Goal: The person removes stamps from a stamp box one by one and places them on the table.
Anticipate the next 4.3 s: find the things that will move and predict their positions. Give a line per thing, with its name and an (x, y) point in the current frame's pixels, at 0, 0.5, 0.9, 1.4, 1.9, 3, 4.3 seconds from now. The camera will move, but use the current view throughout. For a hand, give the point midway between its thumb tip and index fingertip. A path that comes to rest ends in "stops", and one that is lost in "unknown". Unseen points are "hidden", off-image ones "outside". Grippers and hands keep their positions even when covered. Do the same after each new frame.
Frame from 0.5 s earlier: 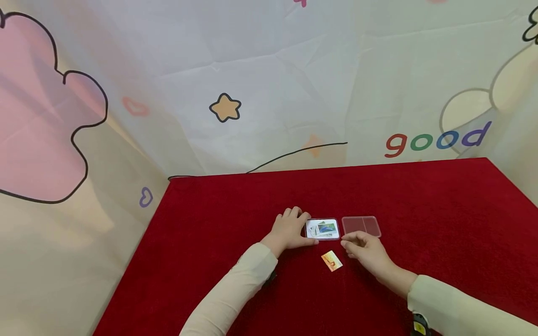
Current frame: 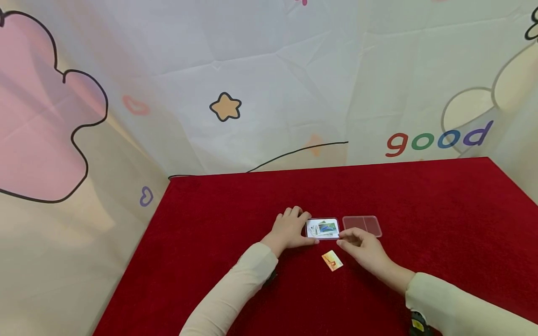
right hand: (336, 235) (337, 233) (335, 230) (332, 228) (330, 226) (323, 224) (321, 224)

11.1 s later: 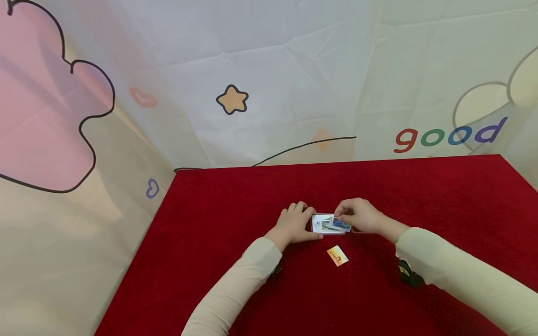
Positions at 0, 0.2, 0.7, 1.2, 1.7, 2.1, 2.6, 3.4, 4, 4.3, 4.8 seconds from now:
blue landscape stamp: (340, 224) (342, 223) (343, 223) (349, 227) (354, 229) (356, 234) (359, 240) (358, 247) stops
right hand: (335, 214) (337, 213) (339, 213) (345, 216) (350, 219) (351, 224) (356, 229) (356, 237) stops

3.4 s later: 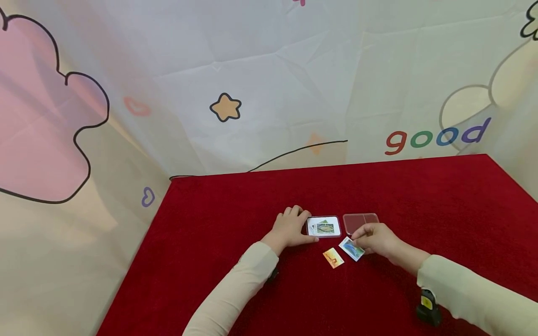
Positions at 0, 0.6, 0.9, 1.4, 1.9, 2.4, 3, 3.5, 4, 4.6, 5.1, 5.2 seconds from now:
right hand: (351, 239) (352, 240) (351, 240) (352, 236) (353, 237) (355, 239) (359, 238) (358, 235) (352, 226) (347, 227) (343, 225) (342, 223)

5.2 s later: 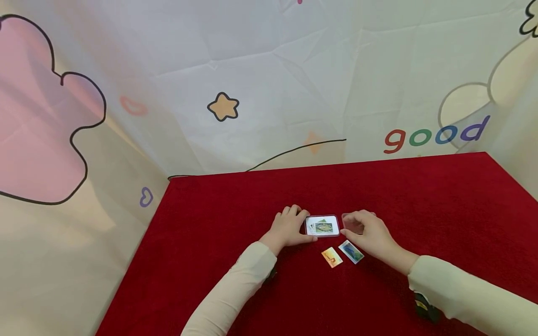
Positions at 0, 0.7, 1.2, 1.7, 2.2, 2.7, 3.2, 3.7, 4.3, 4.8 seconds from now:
right hand: (340, 223) (332, 221) (326, 221) (320, 221) stops

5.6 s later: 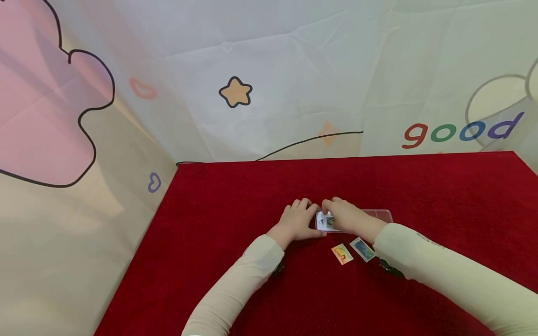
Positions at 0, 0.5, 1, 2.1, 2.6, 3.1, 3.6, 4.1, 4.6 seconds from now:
green landscape stamp: (332, 220) (333, 220) (334, 220) (335, 220) (337, 220) (338, 220) (341, 220) (345, 218) (351, 219)
right hand: (327, 216) (329, 218) (330, 218) (331, 212) (332, 212) (334, 215) (335, 216) (340, 214) (347, 216)

